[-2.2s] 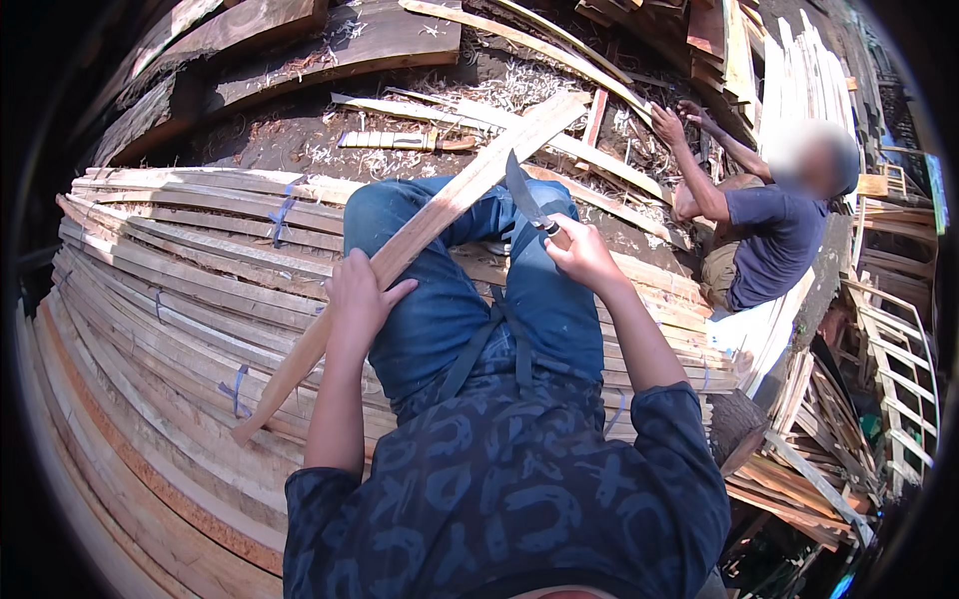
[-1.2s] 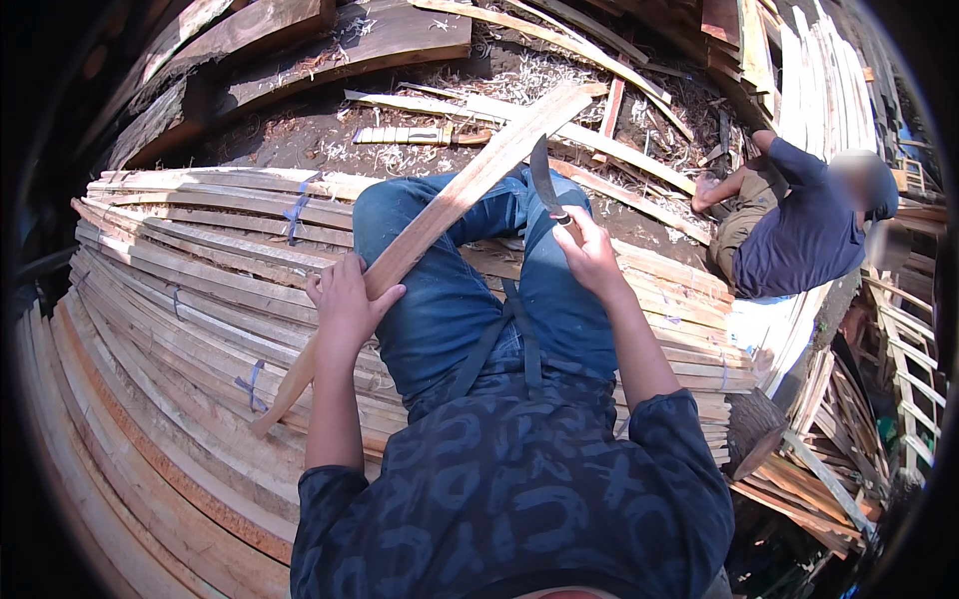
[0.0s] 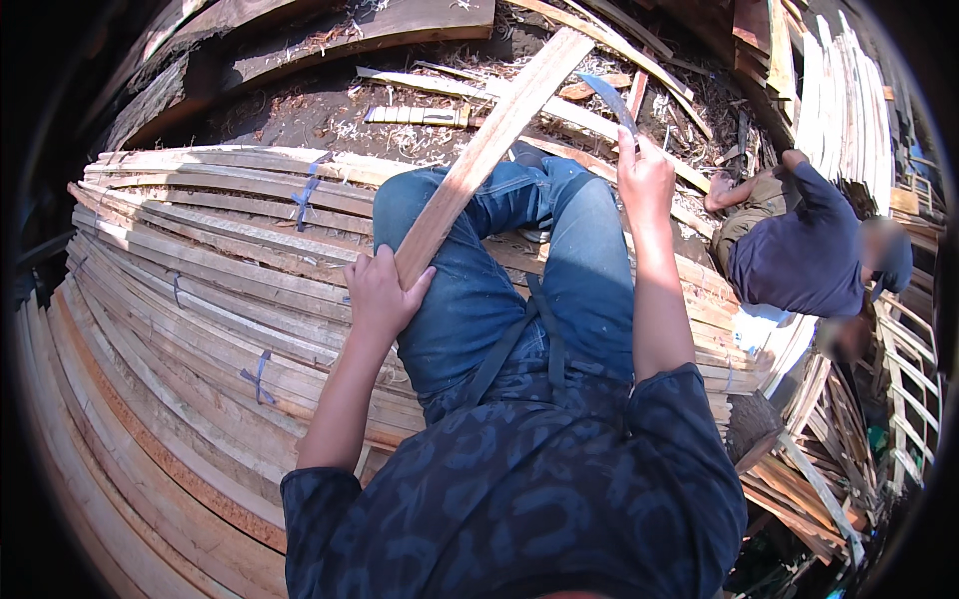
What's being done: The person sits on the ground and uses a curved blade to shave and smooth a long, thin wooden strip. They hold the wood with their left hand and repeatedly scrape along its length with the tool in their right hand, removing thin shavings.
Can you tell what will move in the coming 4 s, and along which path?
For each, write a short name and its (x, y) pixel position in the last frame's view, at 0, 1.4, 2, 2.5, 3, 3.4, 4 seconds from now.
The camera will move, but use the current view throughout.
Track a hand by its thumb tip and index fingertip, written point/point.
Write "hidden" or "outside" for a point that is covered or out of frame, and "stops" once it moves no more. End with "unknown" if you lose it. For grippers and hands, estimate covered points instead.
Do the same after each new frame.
long thin wooden strip: (430, 229) (433, 225) (431, 219) (430, 213) (427, 226) (424, 205) (397, 230)
curved knife: (620, 112) (618, 48) (648, 32) (646, 17) (613, 119) (571, 127) (476, 155)
left hand: (432, 272)/(395, 268) (436, 265)/(397, 267) (434, 262)/(397, 263) (436, 254)/(398, 256) (433, 254)/(409, 261) (432, 247)/(421, 265) (414, 244)/(380, 250)
right hand: (621, 131)/(628, 151) (626, 68)/(640, 89) (647, 44)/(659, 76) (648, 28)/(656, 57) (618, 134)/(620, 169) (567, 137)/(591, 166) (481, 165)/(517, 164)

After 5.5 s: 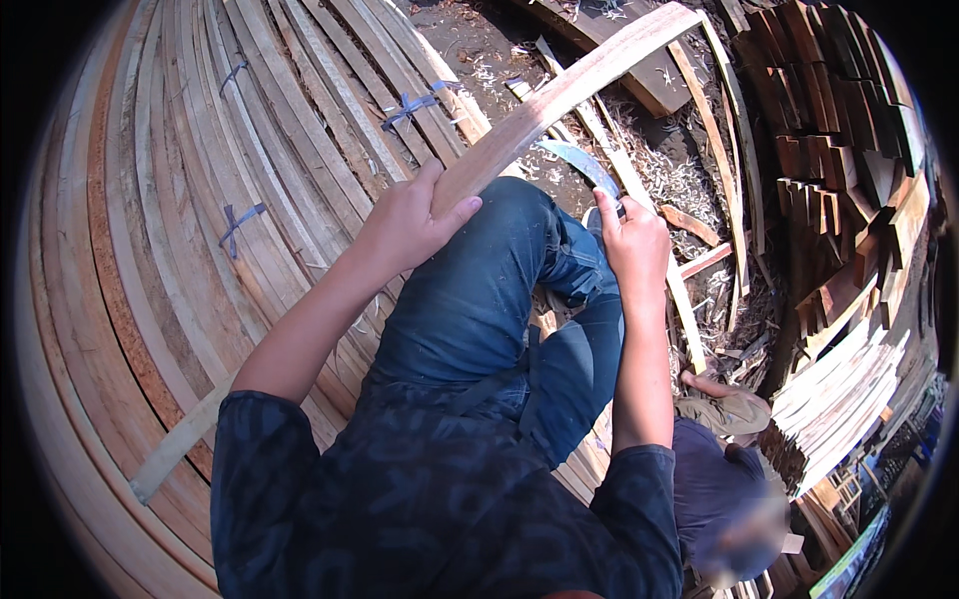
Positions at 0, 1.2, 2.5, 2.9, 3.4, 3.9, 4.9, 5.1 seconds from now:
long thin wooden strip: (472, 172) (402, 260) (422, 246) (419, 249) (418, 249) (425, 240) (420, 238) (413, 238)
curved knife: (595, 174) (474, 188) (553, 73) (496, 159) (567, 82) (512, 142) (515, 95) (516, 73)
left hand: (479, 202)/(440, 186) (397, 319)/(365, 310) (414, 307)/(379, 298) (414, 306)/(378, 301) (415, 302)/(380, 297) (412, 304)/(381, 300) stops
right hand: (597, 193)/(619, 219) (480, 206)/(522, 218) (557, 91)/(600, 114) (498, 174)/(549, 182) (567, 98)/(601, 129) (518, 159)/(568, 175) (517, 108)/(568, 116) (516, 85)/(570, 96)

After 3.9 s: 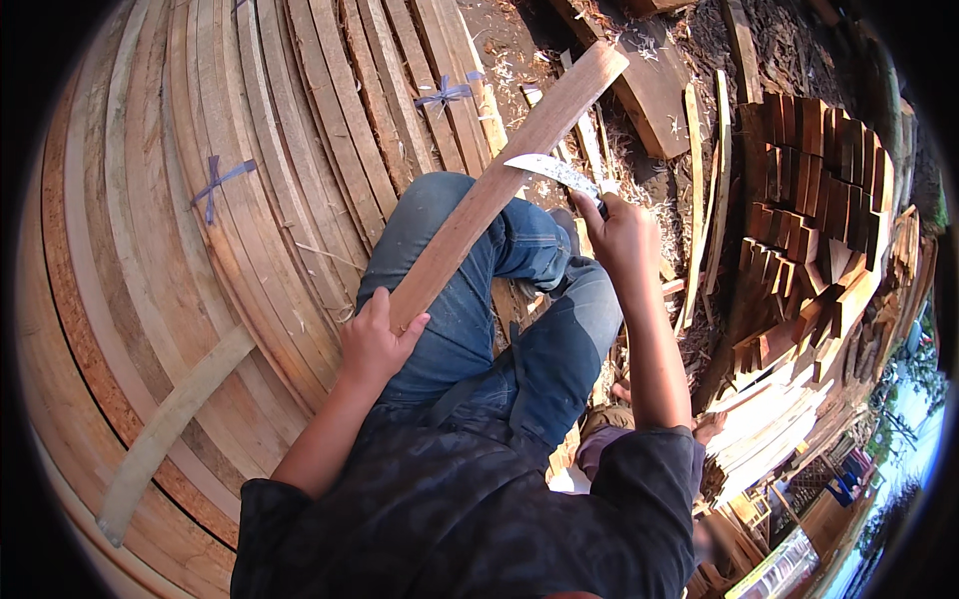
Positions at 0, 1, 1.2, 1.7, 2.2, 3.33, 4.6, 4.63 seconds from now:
curved knife: (569, 177) (580, 130) (584, 106) (671, 162) (624, 86) (574, 171) (627, 197) (595, 203)
right hand: (575, 198)/(610, 223) (583, 146)/(619, 165) (586, 121)/(622, 144) (673, 178)/(681, 201) (623, 98)/(651, 127) (582, 186)/(609, 213) (624, 210)/(637, 236) (606, 216)/(621, 241)

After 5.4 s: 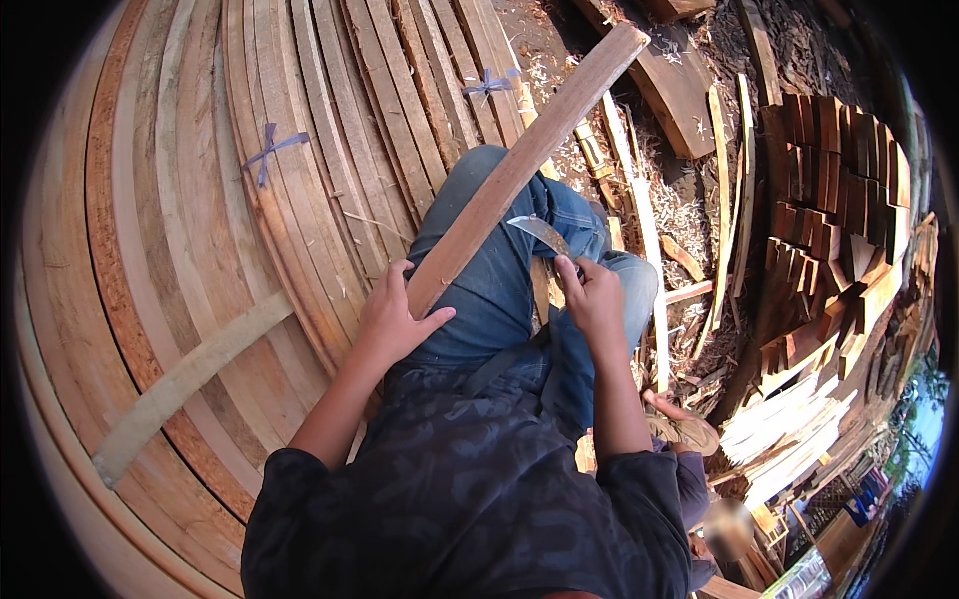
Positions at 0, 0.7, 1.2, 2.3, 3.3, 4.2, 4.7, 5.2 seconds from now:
long thin wooden strip: (462, 240) (479, 244) (479, 235) (486, 232) (486, 229) (467, 245) (478, 242) (475, 241)
curved knife: (550, 238) (530, 250) (538, 225) (574, 210) (654, 135) (599, 230) (527, 231) (580, 157)
left hand: (449, 305)/(406, 265) (461, 280)/(429, 271) (472, 277)/(436, 264) (473, 276)/(437, 262) (475, 270)/(438, 255) (440, 306)/(431, 299) (440, 300)/(433, 304) (444, 300)/(436, 317)
right hand: (556, 256)/(571, 279) (534, 267)/(568, 282) (538, 240)/(578, 250) (584, 218)/(608, 236) (647, 154)/(649, 189) (593, 245)/(590, 271) (532, 250)/(540, 269) (573, 185)/(584, 208)

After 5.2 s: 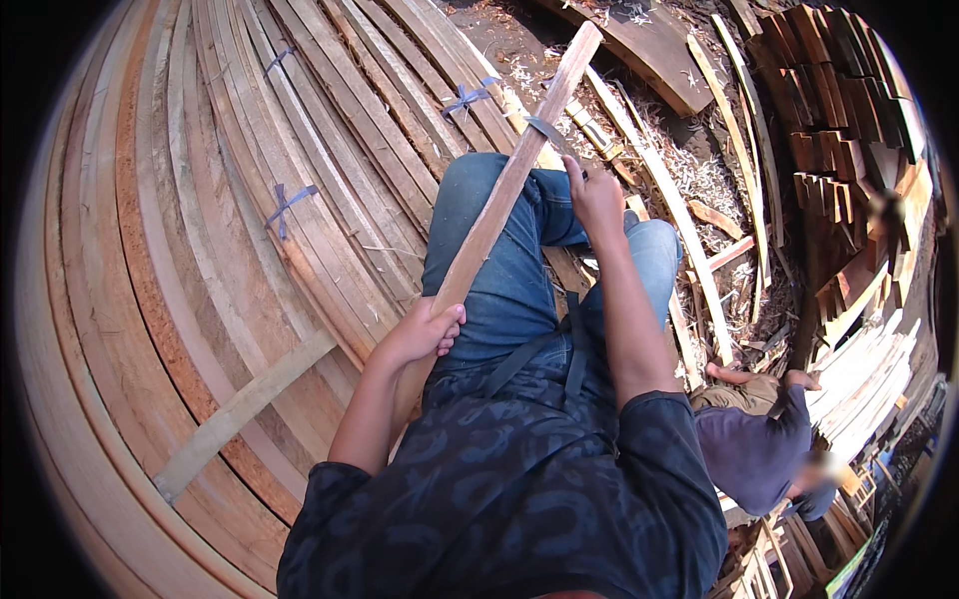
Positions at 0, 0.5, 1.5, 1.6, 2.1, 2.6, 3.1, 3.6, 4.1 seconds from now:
curved knife: (559, 141) (503, 218) (514, 200) (520, 180) (644, 157) (633, 183) (636, 210) (531, 217) (533, 203)
left hand: (460, 307)/(456, 325) (466, 301)/(467, 321) (468, 294)/(469, 316) (468, 292)/(467, 313) (467, 293)/(468, 315) (469, 295)/(462, 313) (480, 311)/(446, 309) (486, 310)/(455, 307) (490, 301)/(460, 303)
right hand: (559, 170)/(581, 189) (512, 230)/(549, 240) (517, 214)/(553, 224) (520, 202)/(558, 208) (645, 170)/(650, 195) (626, 201)/(622, 229) (630, 224)/(626, 253) (540, 230)/(566, 245) (538, 220)/(575, 231)

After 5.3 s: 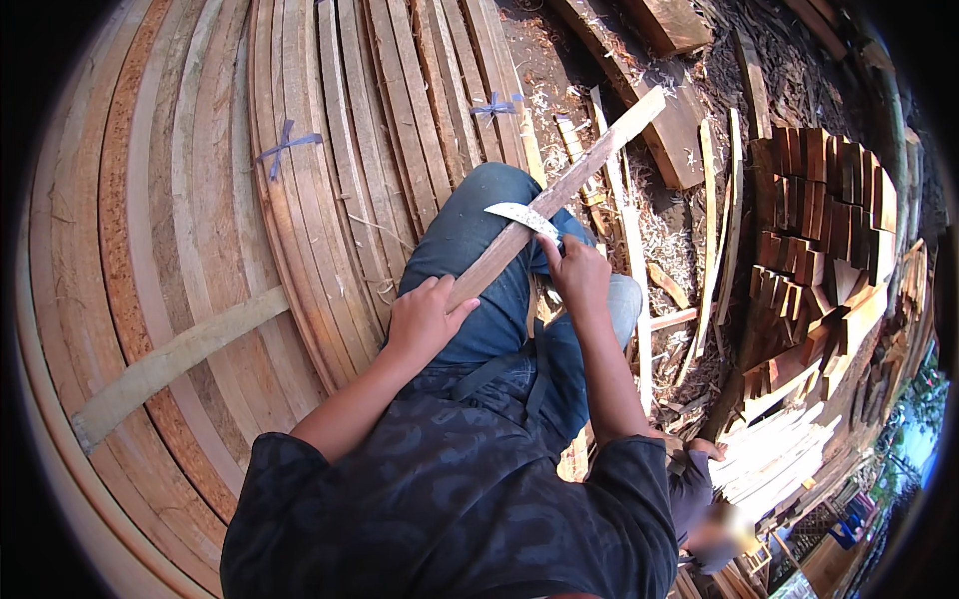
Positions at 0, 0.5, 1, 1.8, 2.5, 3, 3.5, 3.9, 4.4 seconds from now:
curved knife: (535, 222) (548, 216) (548, 222) (543, 232) (560, 242) (660, 238) (547, 224) (658, 224) (563, 210)
right hand: (537, 243)/(568, 263) (547, 235)/(575, 258) (546, 239)/(570, 262) (550, 259)/(543, 279) (560, 272)/(559, 288) (639, 254)/(630, 274) (552, 253)/(555, 275) (635, 248)/(635, 261) (571, 248)/(577, 242)

